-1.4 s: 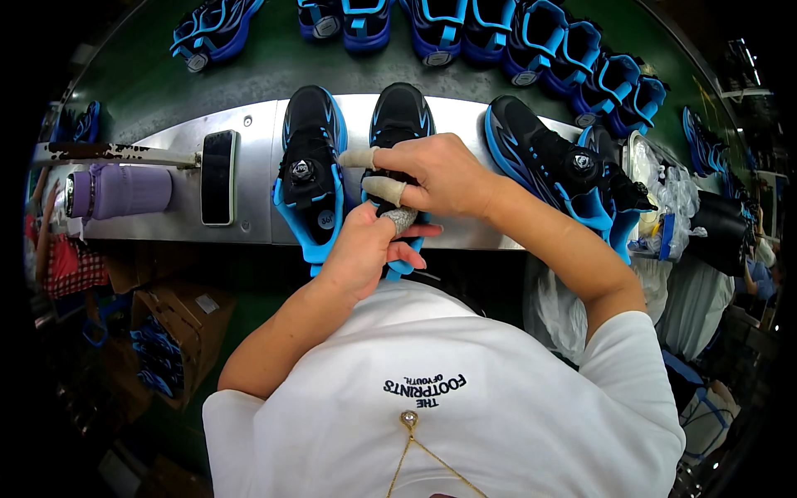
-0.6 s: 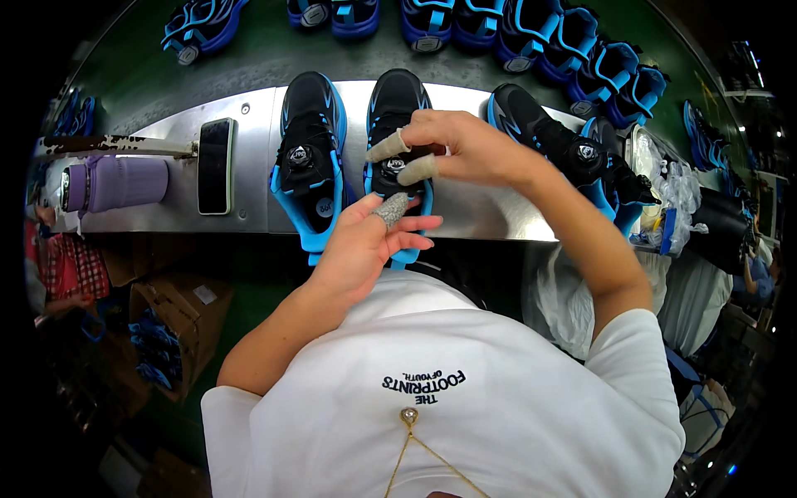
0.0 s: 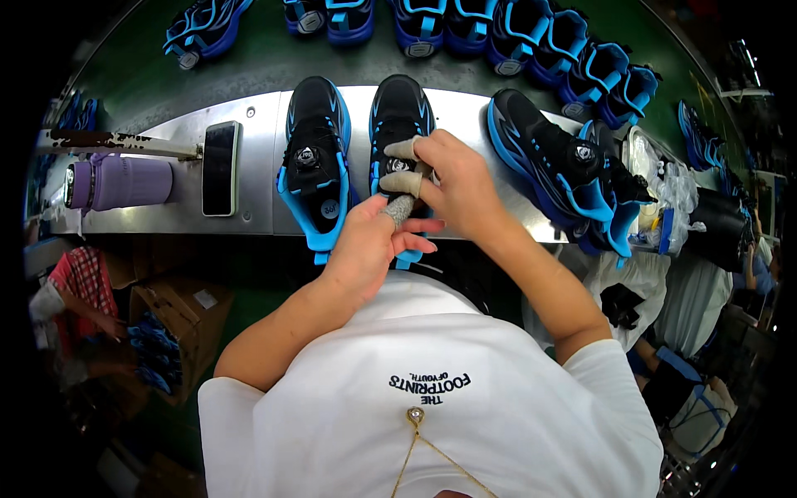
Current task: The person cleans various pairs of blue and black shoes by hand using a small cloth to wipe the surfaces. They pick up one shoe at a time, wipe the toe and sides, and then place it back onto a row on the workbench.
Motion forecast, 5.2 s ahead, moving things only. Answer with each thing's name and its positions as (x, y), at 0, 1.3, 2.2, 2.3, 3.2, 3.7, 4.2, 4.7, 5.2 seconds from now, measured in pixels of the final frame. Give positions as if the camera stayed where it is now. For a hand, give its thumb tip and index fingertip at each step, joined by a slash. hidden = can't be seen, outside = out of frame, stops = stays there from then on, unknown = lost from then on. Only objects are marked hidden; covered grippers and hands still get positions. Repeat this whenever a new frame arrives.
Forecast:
black and blue sneaker: (314, 164) (314, 164) (314, 164) (314, 164) (320, 172) (319, 172) (322, 169) (322, 174) (330, 172)
left hand: (405, 204)/(420, 194) (397, 178)/(385, 156) (385, 182)/(403, 163) (363, 144)/(368, 123) (323, 183)/(331, 135) (310, 175)/(314, 145) (318, 206)/(336, 193) (320, 208)/(339, 195) (328, 212)/(345, 199)
right hand: (398, 182)/(394, 156) (398, 195)/(395, 132) (397, 170)/(398, 121) (401, 165)/(401, 120) (351, 112)/(346, 101) (357, 118)/(346, 107) (323, 185)/(311, 158) (330, 188)/(310, 163) (335, 189)/(305, 178)

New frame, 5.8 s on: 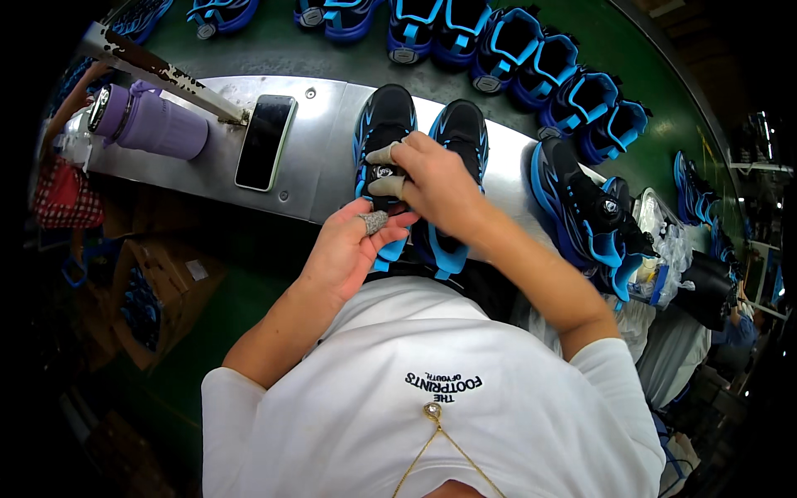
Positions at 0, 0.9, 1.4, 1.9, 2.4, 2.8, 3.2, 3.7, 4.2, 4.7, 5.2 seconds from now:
black and blue sneaker: (453, 184) (399, 163) (461, 17) (442, 3) stops
black and blue sneaker: (385, 172) (339, 139) outside outside stops
black and blue sneaker: (351, 16) (351, 16) (351, 16) (351, 16) (351, 16) (351, 16) (316, 3) (464, 155) (463, 187) (470, 176) (485, 181)
black and blue sneaker: (311, 11) (311, 11) (311, 11) (311, 11) (311, 11) (311, 11) outside (385, 133) (392, 163) (426, 157) (435, 157)
black and blue sneaker: (412, 26) (441, 23) (567, 61) (552, 50) stops
black and blue sneaker: (461, 31) (497, 41) (602, 91) (587, 79) stops
left hand: (381, 219)/(396, 205) (346, 159)/(351, 161) (438, 11)/(432, 17) (410, 80)/(449, 69) (391, 97)/(404, 70) (345, 183)/(352, 166) (351, 183)/(356, 168) (394, 157)/(371, 112) (399, 149)/(425, 132) (388, 166)/(399, 154) (376, 174)/(400, 152)
right hand: (383, 191)/(373, 166) (442, 67)/(461, 56) (565, 94)/(577, 86) (426, 39)/(391, 58) (378, 77)/(364, 83) (263, 21)/(280, 1) (295, 27)/(304, 14) (430, 205)/(434, 182) (458, 180)/(460, 151) (448, 179)/(431, 158) (444, 195)/(437, 151)

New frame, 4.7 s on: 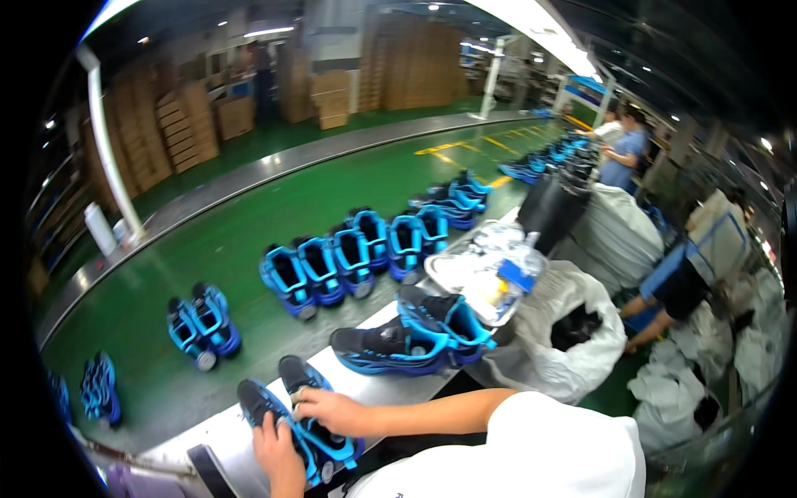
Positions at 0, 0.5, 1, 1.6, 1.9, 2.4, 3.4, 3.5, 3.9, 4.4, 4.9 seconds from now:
black and blue sneaker: (318, 408) (323, 405) (323, 400) (324, 405) (325, 406) (328, 400) (321, 409) (322, 404) (324, 401) (324, 394) (325, 406)
left hand: (287, 437)/(285, 426) (287, 446)/(282, 425) (295, 445)/(287, 426) (288, 429)/(281, 423) (290, 430)/(279, 415) (295, 433)/(287, 416) (298, 431)/(291, 417) (303, 424)/(292, 412) (348, 422)/(354, 413) (339, 407)/(344, 402) (346, 429)/(352, 425)
right hand: (321, 414)/(299, 415) (327, 425)/(295, 410) (318, 429)/(296, 416) (318, 421)/(302, 412) (317, 416)/(308, 408) (325, 414)/(308, 410) (331, 415)/(314, 407) (330, 411)/(316, 399) (331, 407)/(317, 398) (321, 405)/(266, 320) (337, 373)/(313, 323)

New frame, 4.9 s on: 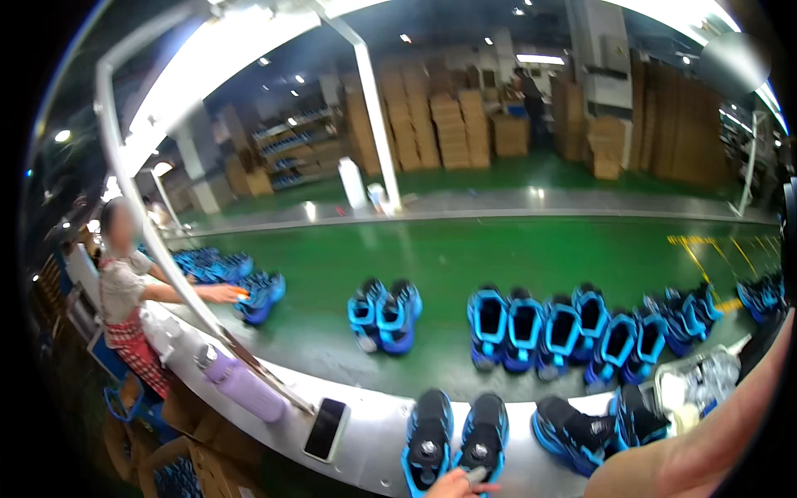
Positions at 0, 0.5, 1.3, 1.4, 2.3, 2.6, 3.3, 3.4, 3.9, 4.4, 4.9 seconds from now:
black and blue sneaker: (483, 442) (468, 436) (466, 437) (467, 437) (468, 436) (468, 437) (472, 442) (474, 440) (468, 445) stops
black and blue sneaker: (428, 444) (428, 444) (428, 444) (428, 444) (428, 444) (428, 444) (434, 427) (433, 426) (423, 429) (414, 430) (414, 430)
left hand: (482, 472)/(488, 470) (469, 457)/(481, 456) (470, 459)/(482, 456) (471, 459)/(483, 456) (469, 464)/(483, 460) (469, 462)/(482, 459) (414, 443)/(418, 421) (415, 443)/(421, 420) (423, 449)/(434, 421) (401, 449)/(404, 436) (421, 467)/(431, 459)
right hand: (551, 441)/(568, 387) (491, 424)/(481, 398) (459, 448)/(456, 429) (454, 449)/(442, 428) (455, 451)/(431, 428) (456, 451)/(431, 427) (459, 407)/(455, 392) (461, 408)/(457, 394) (467, 414)/(451, 398) (432, 415)/(421, 399) (436, 413)/(425, 392)

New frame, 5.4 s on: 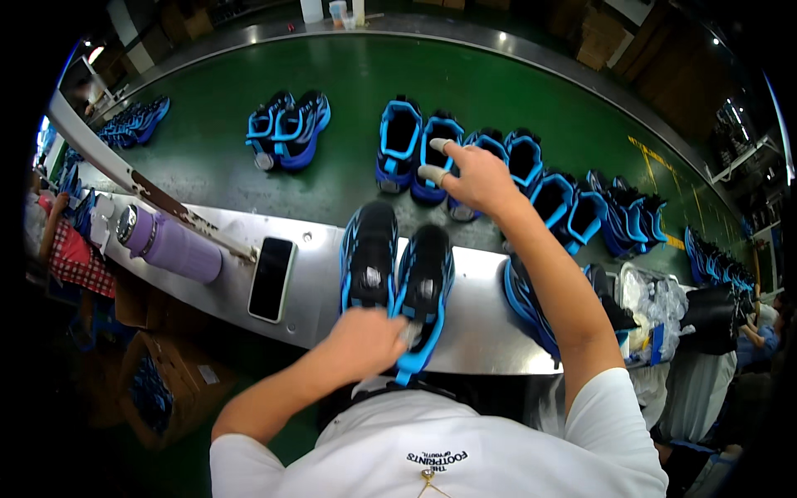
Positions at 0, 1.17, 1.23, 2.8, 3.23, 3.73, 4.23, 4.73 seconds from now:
black and blue sneaker: (423, 296) (390, 144) stops
black and blue sneaker: (370, 271) (336, 139) stops
black and blue sneaker: (398, 143) (392, 283) (389, 296) (360, 315) (386, 298) (387, 299) (383, 300) (368, 305)
black and blue sneaker: (437, 156) (447, 278) (446, 290) (419, 321) (438, 306) (444, 309) (443, 305) (423, 306)
left hand: (402, 342)/(398, 331) (358, 307)/(359, 295) (346, 309)/(344, 293) (380, 346)/(387, 318) (386, 322)/(379, 311) (385, 319)/(392, 297) (374, 325)/(387, 304) (376, 319)/(378, 288)
right hand: (425, 173)/(440, 145) (419, 363)/(413, 336) (419, 368)/(413, 343) (417, 342)/(416, 308) (427, 319)/(418, 307) (435, 325)/(425, 305) (433, 312)/(447, 300) (427, 323)/(417, 299)

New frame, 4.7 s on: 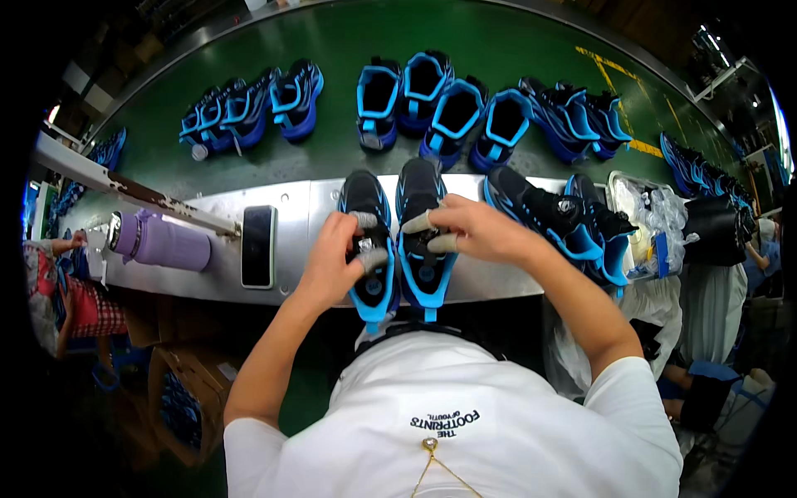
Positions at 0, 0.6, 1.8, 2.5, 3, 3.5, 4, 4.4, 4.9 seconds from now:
left hand: (379, 255)/(375, 224) (431, 264)/(444, 255) (436, 261)/(447, 253) (434, 264)/(446, 255) (436, 263)/(447, 256) (424, 291)/(429, 289) (385, 253)/(382, 220) (386, 260)/(382, 227) (372, 264)/(381, 231)
right hand: (431, 249)/(416, 227) (415, 249)/(385, 226) (422, 244)/(385, 219) (423, 241)/(383, 217) (428, 247)/(380, 228) (435, 201)/(420, 173) (418, 207)/(400, 177) (419, 205)/(400, 181) (409, 207)/(392, 190)

